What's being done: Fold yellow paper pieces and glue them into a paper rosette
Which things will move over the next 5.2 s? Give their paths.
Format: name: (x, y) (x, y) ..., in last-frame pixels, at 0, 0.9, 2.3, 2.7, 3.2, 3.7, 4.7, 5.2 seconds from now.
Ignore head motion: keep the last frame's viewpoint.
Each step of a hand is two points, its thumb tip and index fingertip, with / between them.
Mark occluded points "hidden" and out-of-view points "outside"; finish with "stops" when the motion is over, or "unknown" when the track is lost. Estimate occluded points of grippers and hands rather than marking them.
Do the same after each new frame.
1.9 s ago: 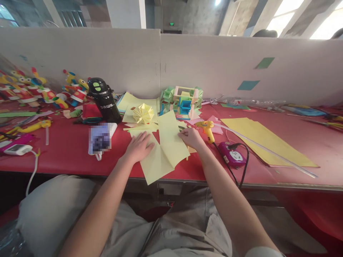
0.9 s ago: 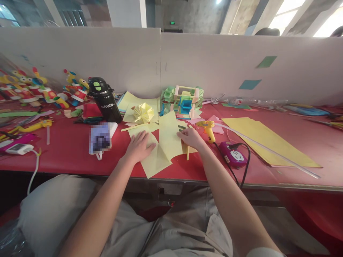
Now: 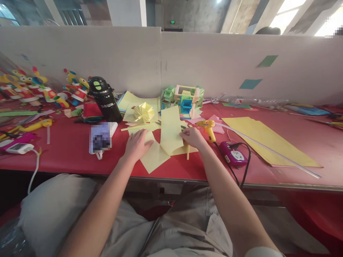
long pale yellow paper strip: (171, 131) (170, 136) (171, 134) (172, 134) (174, 133) (165, 150) (167, 149) (166, 135)
pale yellow paper half-sheet: (148, 149) (148, 153) (142, 146) (142, 149) (142, 149) (138, 143) stops
left hand: (152, 140)/(148, 130) (158, 146)/(155, 138) (158, 147)/(149, 132) (160, 151)/(151, 133) (159, 152)/(152, 134) (157, 132)/(156, 127) (162, 129)/(158, 124) (147, 123)/(139, 110)
right hand: (180, 134)/(181, 137) (176, 125)/(181, 138) (177, 135)/(181, 136) (178, 134)/(181, 135) (181, 131)/(184, 134) (175, 148)/(175, 147) (173, 128)/(172, 131) (175, 134)/(175, 135)

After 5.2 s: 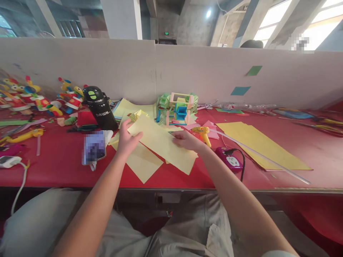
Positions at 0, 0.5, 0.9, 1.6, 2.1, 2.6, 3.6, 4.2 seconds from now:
long pale yellow paper strip: (162, 143) (157, 165) (158, 171) (168, 177) stops
thin folded yellow paper stick: hidden hidden hidden (189, 156) (196, 156) (190, 149) (179, 134) (170, 132)
left hand: (143, 131)/(135, 118) (147, 151)/(148, 155) (149, 157)/(149, 161) (169, 150)/(173, 146) (183, 148)/(184, 142) (182, 148)/(184, 142) (178, 130)/(176, 132) (168, 127)/(167, 132)
right hand: (171, 141)/(171, 143) (170, 150)/(176, 153) (185, 152)/(185, 148) (184, 147)/(187, 142) (189, 146)/(189, 141) (195, 144)/(192, 146) (185, 137)/(181, 137) (176, 135)/(171, 134)

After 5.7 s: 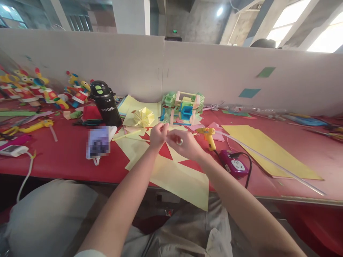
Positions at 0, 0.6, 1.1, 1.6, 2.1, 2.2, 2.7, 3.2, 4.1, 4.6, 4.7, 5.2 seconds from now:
long pale yellow paper strip: (170, 176) (169, 175) (167, 169) (167, 169) (167, 166) (167, 166) (169, 165) (170, 167) (174, 172) (161, 182) stops
right hand: (167, 141)/(167, 140) (172, 163)/(175, 159) (169, 162)/(173, 156) (172, 158)/(172, 158) (174, 155)/(174, 156) (176, 153)/(174, 155) (185, 157)/(181, 159) (186, 160)/(182, 162) (170, 138)/(168, 132) (171, 138)/(171, 136) stops

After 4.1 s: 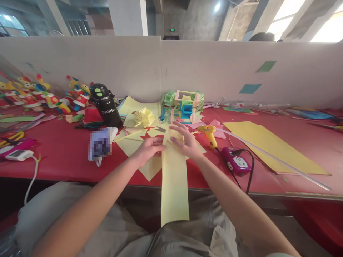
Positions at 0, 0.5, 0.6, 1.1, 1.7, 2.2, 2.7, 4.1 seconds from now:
long pale yellow paper strip: (175, 171) (162, 181) (160, 180) (161, 179) (160, 180) (158, 182) (155, 183) (158, 173)
left hand: (169, 146)/(168, 142) (163, 136)/(167, 141) (161, 135)/(167, 140) (168, 137)/(167, 139) (168, 137)/(168, 139) (168, 137)/(167, 141) (168, 138)/(167, 143) (175, 145)/(170, 149)
right hand: (170, 138)/(168, 131) (171, 137)/(172, 135) (172, 136)/(172, 135) (170, 136)/(170, 135) (170, 137)/(172, 138) (170, 138)/(171, 139) (169, 140)/(172, 140) (178, 130)/(179, 134)

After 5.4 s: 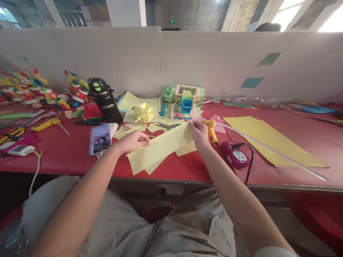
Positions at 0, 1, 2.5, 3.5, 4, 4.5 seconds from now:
long pale yellow paper strip: (161, 147) (156, 143) (168, 156) stops
left hand: (153, 144)/(151, 146) (139, 141)/(140, 141) (156, 146)/(157, 148) (145, 148)/(152, 151) unknown
right hand: (188, 119)/(187, 124) (185, 122)/(182, 125) (175, 147)/(172, 149) (193, 152)/(185, 151) (197, 150)/(187, 149) (200, 151)/(190, 150)

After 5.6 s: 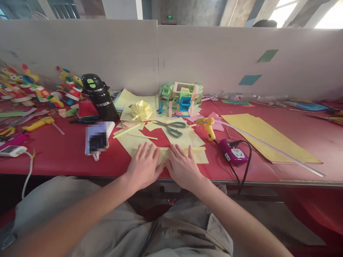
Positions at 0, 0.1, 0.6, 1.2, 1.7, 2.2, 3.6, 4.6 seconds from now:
left hand: (161, 163)/(160, 149) (162, 164)/(161, 150) (162, 166)/(163, 150) (149, 153)/(157, 152) (147, 148)/(150, 148) (141, 150)/(147, 154) (162, 172)/(162, 154) (143, 151)/(144, 150)
right hand: (169, 159)/(166, 150) (166, 161)/(162, 150) (186, 159)/(180, 149) (192, 148)/(187, 150) (191, 147)/(188, 148) (198, 152)/(191, 154) (183, 162)/(174, 154) (196, 150)/(194, 152)

